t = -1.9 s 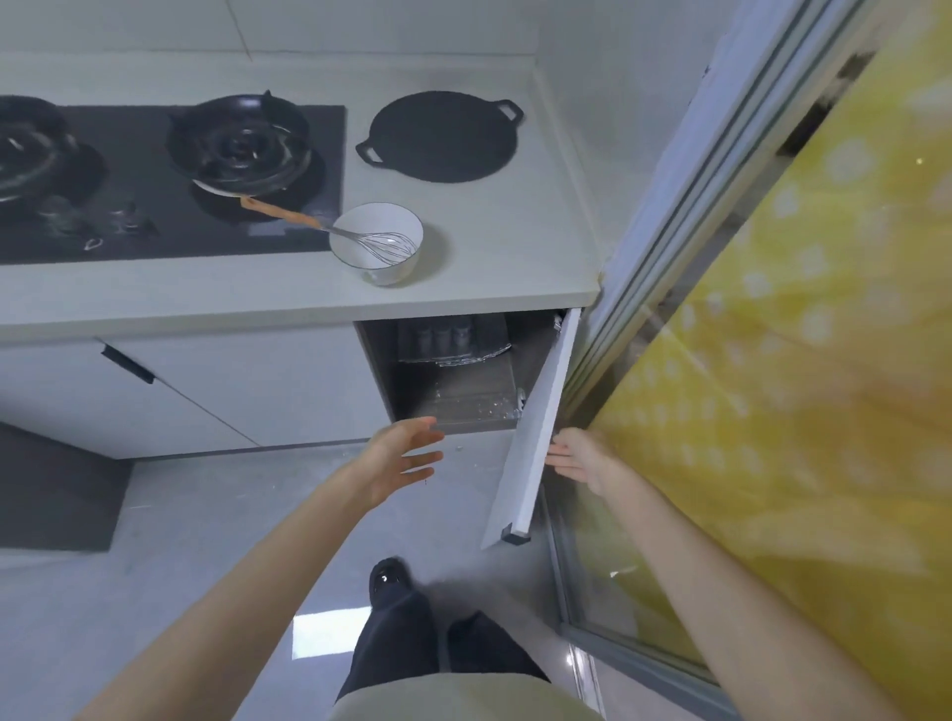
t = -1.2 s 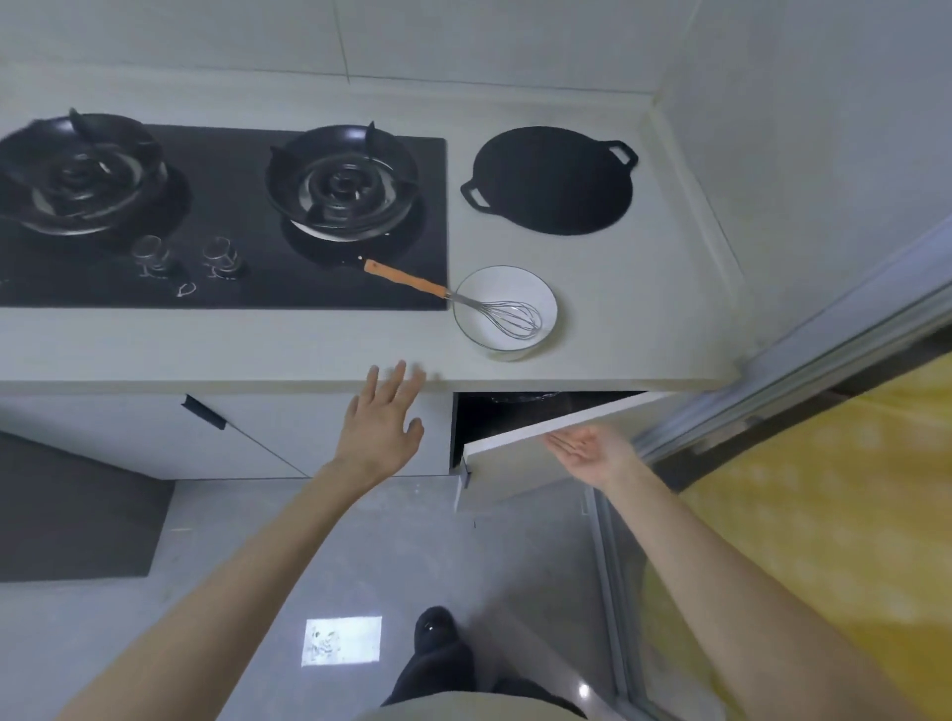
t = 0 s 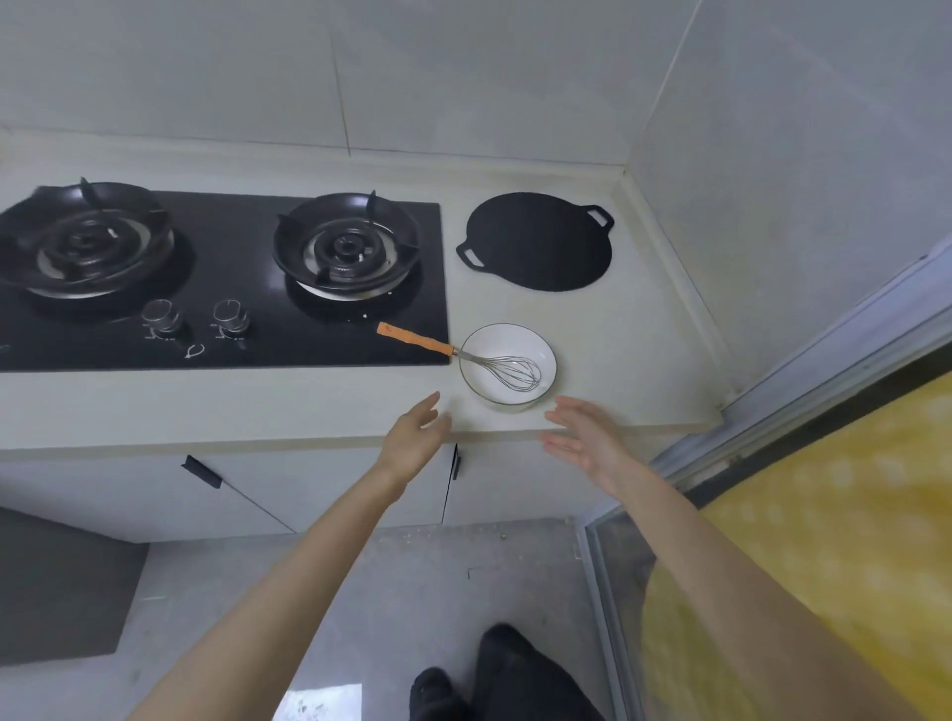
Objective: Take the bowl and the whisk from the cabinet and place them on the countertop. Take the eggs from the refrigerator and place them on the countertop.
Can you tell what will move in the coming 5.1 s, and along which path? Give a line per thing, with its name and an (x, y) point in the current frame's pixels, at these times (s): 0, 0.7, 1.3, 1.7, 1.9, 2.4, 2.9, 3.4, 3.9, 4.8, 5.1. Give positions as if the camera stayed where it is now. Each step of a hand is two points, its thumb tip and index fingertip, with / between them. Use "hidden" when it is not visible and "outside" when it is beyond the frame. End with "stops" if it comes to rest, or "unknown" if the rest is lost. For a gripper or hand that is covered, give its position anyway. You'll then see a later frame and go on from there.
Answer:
white bowl: (507, 366) (507, 332) (498, 256) (511, 232) (511, 232) hidden hidden hidden hidden hidden hidden
whisk with wooden handle: (460, 354) (466, 324) (471, 234) (508, 190) (508, 190) (508, 190) hidden hidden hidden hidden hidden
left hand: (446, 414)/(439, 389) (481, 356)/(489, 335) (467, 287)/(467, 281) (411, 293)/(414, 289) (350, 325)/(345, 315) outside unknown
right hand: (554, 413)/(553, 403) (540, 358)/(530, 340) (524, 283)/(523, 270) (463, 241)/(453, 235) (390, 261)/(372, 260) outside unknown

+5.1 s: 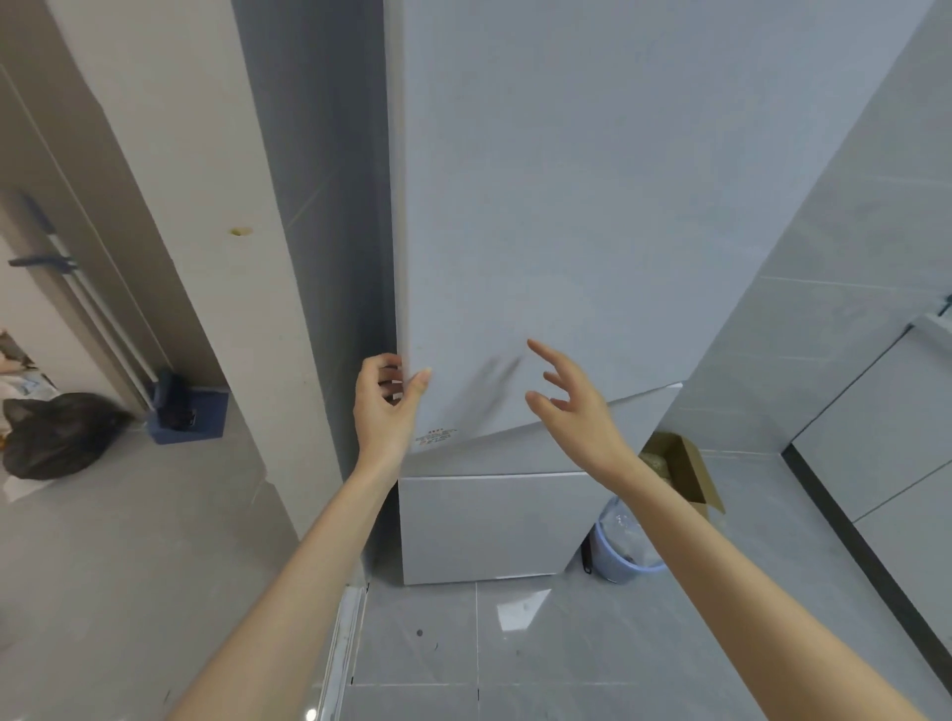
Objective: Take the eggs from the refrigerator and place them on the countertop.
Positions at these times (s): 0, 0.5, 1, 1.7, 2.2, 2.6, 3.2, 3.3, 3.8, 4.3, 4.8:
upper refrigerator door: (602, 208) (734, 314) outside outside outside stops
left hand: (428, 371)/(404, 361) (613, 600)/(555, 518) outside outside outside outside outside outside outside outside outside
right hand: (532, 393)/(530, 340) (727, 607)/(722, 530) outside outside outside outside outside outside outside outside outside

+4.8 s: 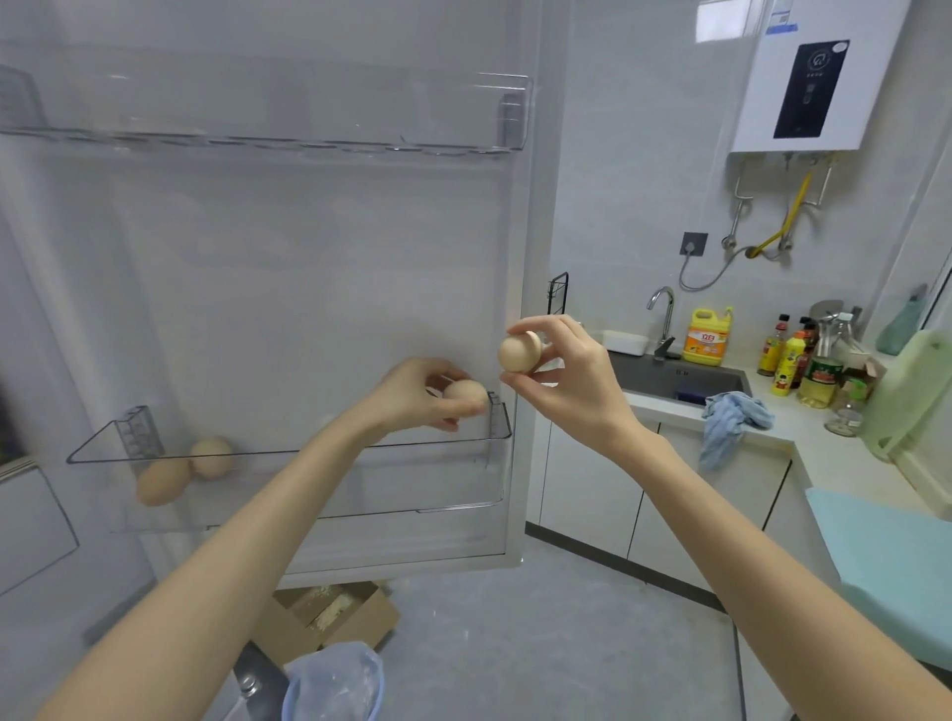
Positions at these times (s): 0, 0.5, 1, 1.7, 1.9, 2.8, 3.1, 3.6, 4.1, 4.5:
pale egg: (519, 352) (592, 380) outside hidden hidden hidden hidden hidden hidden hidden
pale egg: (466, 395) (516, 372) (806, 529) hidden hidden hidden hidden hidden hidden hidden
left hand: (483, 407)/(474, 393) (540, 384)/(529, 359) (834, 543)/(819, 497) unknown
right hand: (506, 373)/(512, 334) (575, 400)/(589, 359) (893, 608)/outside unknown

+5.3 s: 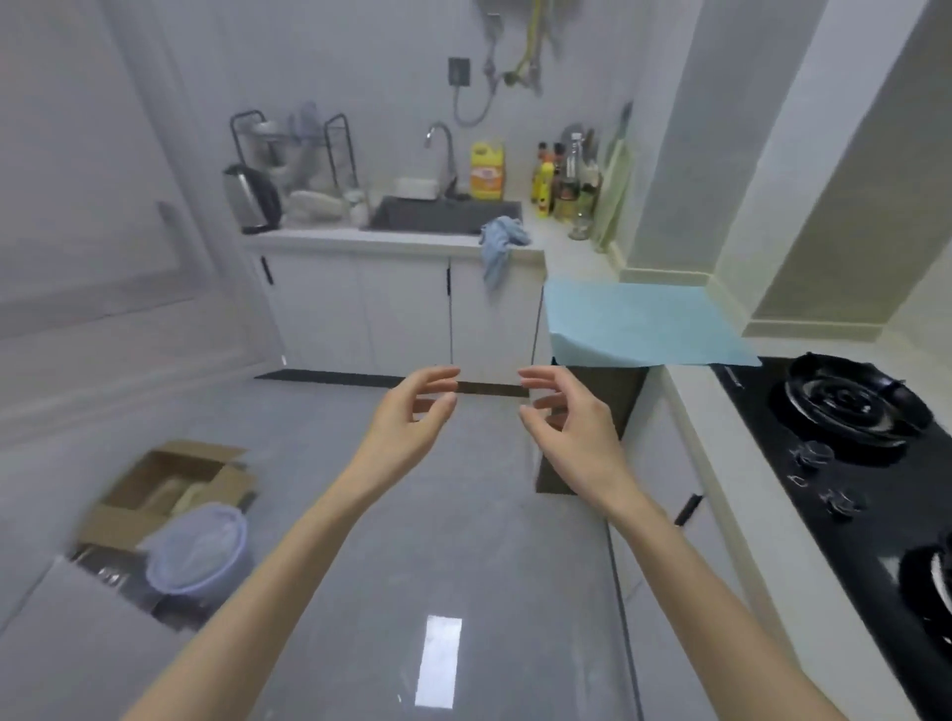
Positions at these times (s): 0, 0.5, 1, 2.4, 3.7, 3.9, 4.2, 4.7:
pale egg: hidden outside outside outside (118, 115) (318, 150) (594, 217) outside
brown egg: hidden outside hidden outside (8, 119) (213, 141) (504, 213) (918, 358)
left hand: (451, 393)/(462, 369) (127, 365)/(129, 332) outside outside (123, 171)/(98, 126) (302, 195)/(287, 150) (552, 265)/(544, 222) (922, 424)/(938, 376)
right hand: (520, 405)/(519, 370) (235, 331)/(209, 299) outside outside (140, 154)/(146, 94) (331, 189)/(350, 137) (586, 257)/(621, 210) outside

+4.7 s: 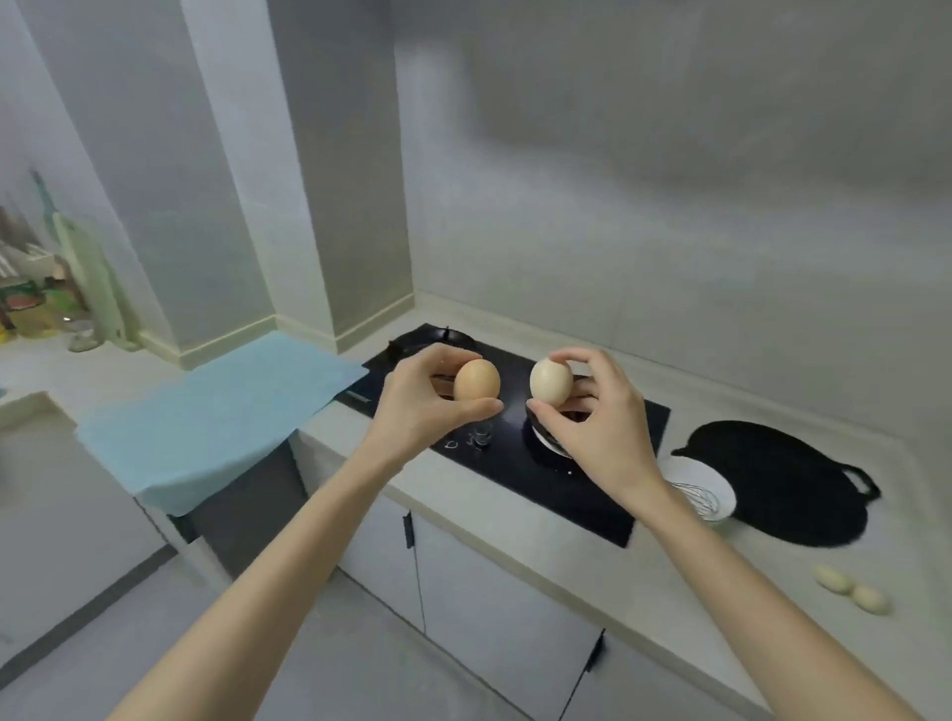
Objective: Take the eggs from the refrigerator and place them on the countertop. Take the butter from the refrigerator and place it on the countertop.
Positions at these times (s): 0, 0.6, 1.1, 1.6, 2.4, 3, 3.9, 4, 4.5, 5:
pale egg: (550, 381) (761, 434) (887, 575) (877, 627) (881, 623) (880, 621) (910, 635) (910, 635) hidden hidden
brown egg: (478, 382) (686, 410) (809, 548) (843, 591) (853, 595) (856, 586) (872, 604) (872, 604) hidden hidden
left hand: (504, 407)/(486, 364) (699, 453)/(704, 414) (815, 585)/(811, 551) (841, 617)/(831, 585) (844, 610)/(834, 586) (853, 605)/(834, 583) (566, 480)/(569, 459) (501, 493)/(503, 468) outside unknown
right hand: (531, 404)/(552, 361) (734, 450)/(766, 420) (861, 580)/(893, 559) (861, 628)/(879, 613) (869, 618)/(884, 612) (871, 627)/(890, 610) (615, 491)/(613, 463) (548, 502)/(542, 472) outside unknown

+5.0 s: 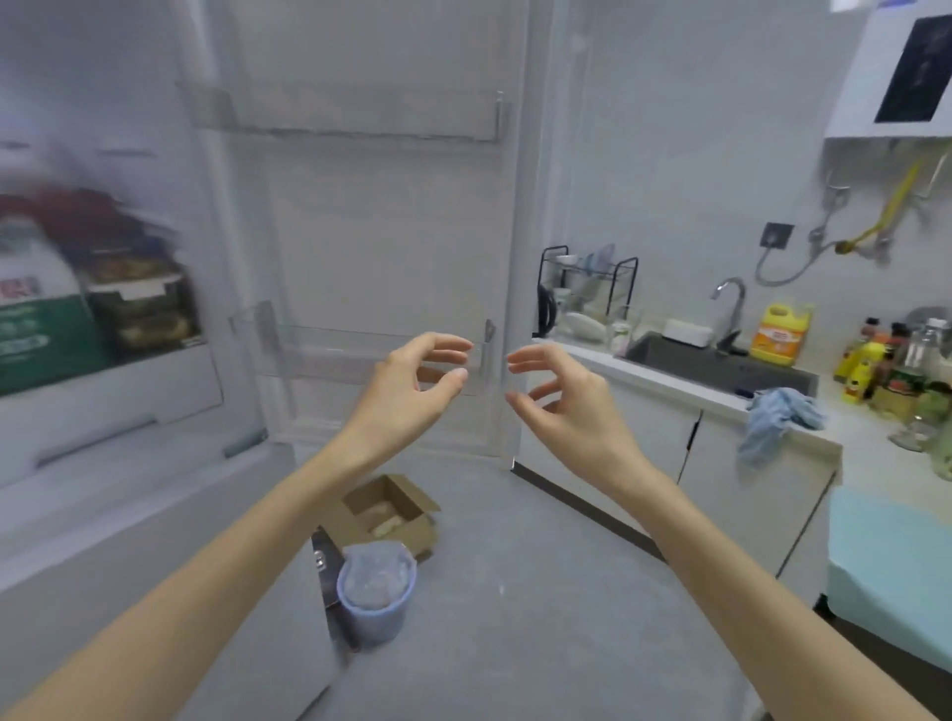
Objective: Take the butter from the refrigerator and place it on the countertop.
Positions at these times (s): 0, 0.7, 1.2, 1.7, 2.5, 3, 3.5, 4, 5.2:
blue and gold butter packet: hidden hidden (296, 122) (300, 114) (320, 88) (332, 19) (546, 101) outside hidden
blue and gold butter packet: hidden hidden (254, 119) (254, 119) (267, 105) (280, 35) (464, 91) (909, 379) hidden
left hand: (464, 366)/(474, 345) (226, 64)/(231, 34) (217, 106)/(224, 70) (213, 94)/(226, 69) (274, 127)/(274, 129) (296, 51)/(297, 42) (481, 101)/(482, 84) (920, 387)/(918, 365) unknown
right hand: (508, 393)/(508, 361) (312, 92)/(299, 62) (276, 78)/(285, 74) (292, 125)/(298, 129) (312, 87)/(320, 90) (337, 15)/(330, 9) (542, 88)/(556, 73) outside unknown

